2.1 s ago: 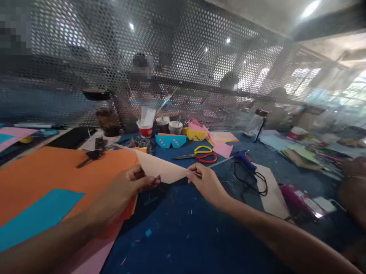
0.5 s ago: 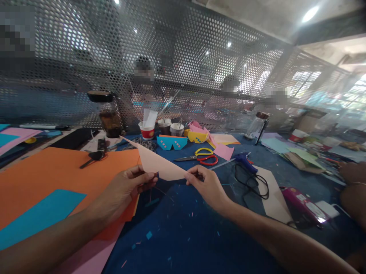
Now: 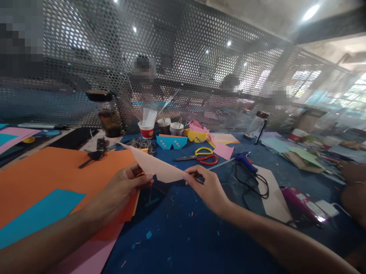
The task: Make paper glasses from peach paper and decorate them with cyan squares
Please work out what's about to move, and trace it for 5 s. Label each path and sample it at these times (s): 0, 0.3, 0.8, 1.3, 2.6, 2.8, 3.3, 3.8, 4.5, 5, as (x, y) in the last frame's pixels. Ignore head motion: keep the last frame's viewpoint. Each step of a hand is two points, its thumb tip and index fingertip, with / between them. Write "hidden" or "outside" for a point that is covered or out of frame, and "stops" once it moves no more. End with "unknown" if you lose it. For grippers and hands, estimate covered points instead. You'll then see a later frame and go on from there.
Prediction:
peach paper glasses cutout: (156, 167) (157, 165) (158, 167) (163, 182) (163, 197) (163, 198) (162, 198) (163, 200) (167, 195) (165, 191)
left hand: (156, 174)/(155, 165) (155, 171)/(152, 174) (160, 174)/(160, 176) (163, 183)/(163, 185) (165, 190)/(165, 192) (165, 192)/(165, 193) (166, 192)/(164, 197) (170, 196)/(170, 197) (174, 197)/(176, 193) (169, 191)/(170, 195)
right hand: (184, 175)/(183, 177) (187, 173)/(184, 172) (184, 185)/(175, 180) (185, 174)/(179, 176) (174, 196)/(172, 193) (174, 197)/(172, 196) (175, 194)/(172, 194) (172, 193)/(176, 188) (175, 184)/(180, 184) (174, 187)/(180, 186)

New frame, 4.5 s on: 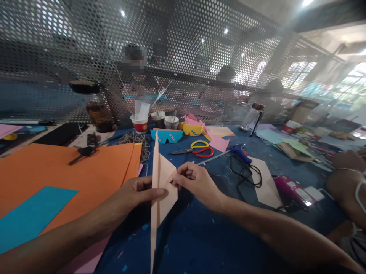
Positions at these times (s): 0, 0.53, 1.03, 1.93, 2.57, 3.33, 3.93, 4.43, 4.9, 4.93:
peach paper glasses cutout: (162, 188) (159, 185) (160, 186) (160, 183) (162, 179) (161, 171) (146, 168) (130, 165) hidden hidden
right hand: (170, 177)/(175, 177) (169, 180)/(176, 179) (170, 183)/(175, 184) (172, 178)/(177, 181) (173, 176)/(177, 178) (174, 171)/(175, 178) (172, 174)/(173, 180) (171, 176)/(172, 181) (166, 189)/(168, 191) (168, 186)/(170, 188)

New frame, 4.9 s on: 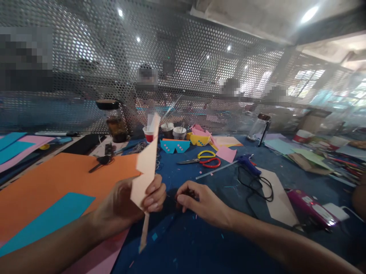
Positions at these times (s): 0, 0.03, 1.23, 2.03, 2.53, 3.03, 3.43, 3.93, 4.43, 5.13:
peach paper glasses cutout: hidden hidden (173, 179) (162, 163) (162, 165) (163, 166) (165, 169) stops
red and yellow handled scissors: (201, 160) (201, 160) (203, 162) (223, 164) (205, 198) (202, 199) (202, 201) stops
right hand: (176, 199)/(177, 201) (178, 196)/(179, 198) (213, 163)/(208, 161) (221, 176)/(220, 175) (212, 217)/(215, 217) (210, 218)/(212, 217) (211, 218)/(214, 217) (207, 216)/(215, 218) (205, 217)/(215, 218) (204, 220)/(214, 218)

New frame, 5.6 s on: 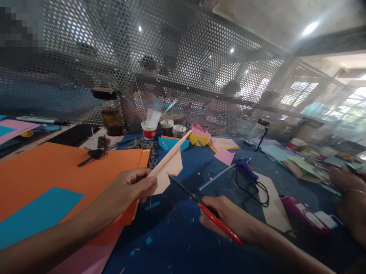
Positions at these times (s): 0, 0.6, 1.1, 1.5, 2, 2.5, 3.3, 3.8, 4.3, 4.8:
peach paper glasses cutout: (165, 169) (165, 169) (165, 169) (165, 169) (165, 169) (164, 168) (166, 170) (174, 188) (174, 203) (173, 207)
red and yellow handled scissors: (203, 207) (203, 208) (203, 208) (203, 208) (203, 209) (203, 208) (197, 165) (194, 164) stops
left hand: (161, 179)/(150, 191) (160, 180)/(149, 191) (160, 179)/(149, 192) (160, 179)/(149, 192) (159, 178)/(148, 192) (160, 178)/(149, 191) (161, 178)/(148, 191) (169, 196)/(161, 202) (172, 205)/(165, 194) (167, 209)/(168, 211)
right hand: (202, 225)/(213, 224) (203, 223)/(214, 224) (201, 225)/(212, 225) (204, 225)/(213, 226) (209, 222)/(213, 227) (205, 224)/(213, 223) (199, 169)/(196, 164) (200, 173)/(204, 174) (183, 211)/(186, 209) (185, 208)/(187, 213)

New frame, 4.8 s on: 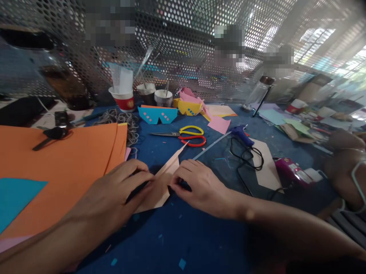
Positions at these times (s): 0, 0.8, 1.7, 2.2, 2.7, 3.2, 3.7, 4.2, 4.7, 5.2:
peach paper glasses cutout: (161, 183) (164, 179) (163, 180) (163, 180) (164, 179) (163, 179) (164, 177) (165, 174) stops
left hand: (152, 186)/(155, 186) (155, 197)/(163, 197) (154, 197)/(164, 195) (157, 198)/(168, 193) (156, 197)/(169, 190) (151, 198)/(170, 189) (151, 199)/(169, 188) (149, 197)/(170, 188) (147, 197)/(171, 186) (146, 199)/(171, 187)

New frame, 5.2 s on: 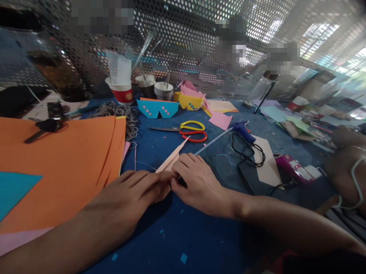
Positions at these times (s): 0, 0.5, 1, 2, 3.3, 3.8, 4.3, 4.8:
peach paper glasses cutout: (166, 169) (166, 169) (166, 169) (166, 169) (165, 171) (164, 173) (164, 175) (160, 176)
left hand: (146, 194)/(172, 182) (145, 194)/(171, 182) (145, 193)/(171, 185) (144, 195)/(173, 186) (142, 195)/(170, 186) (143, 195)/(168, 189) (148, 195)/(164, 192) (153, 172)/(150, 154)
right hand: (175, 175)/(175, 180) (176, 175)/(175, 179) (178, 176)/(178, 179) (178, 176)/(179, 175) (179, 175)/(179, 174) (182, 174)/(178, 175) (172, 185)/(176, 187) (175, 174)/(177, 178)

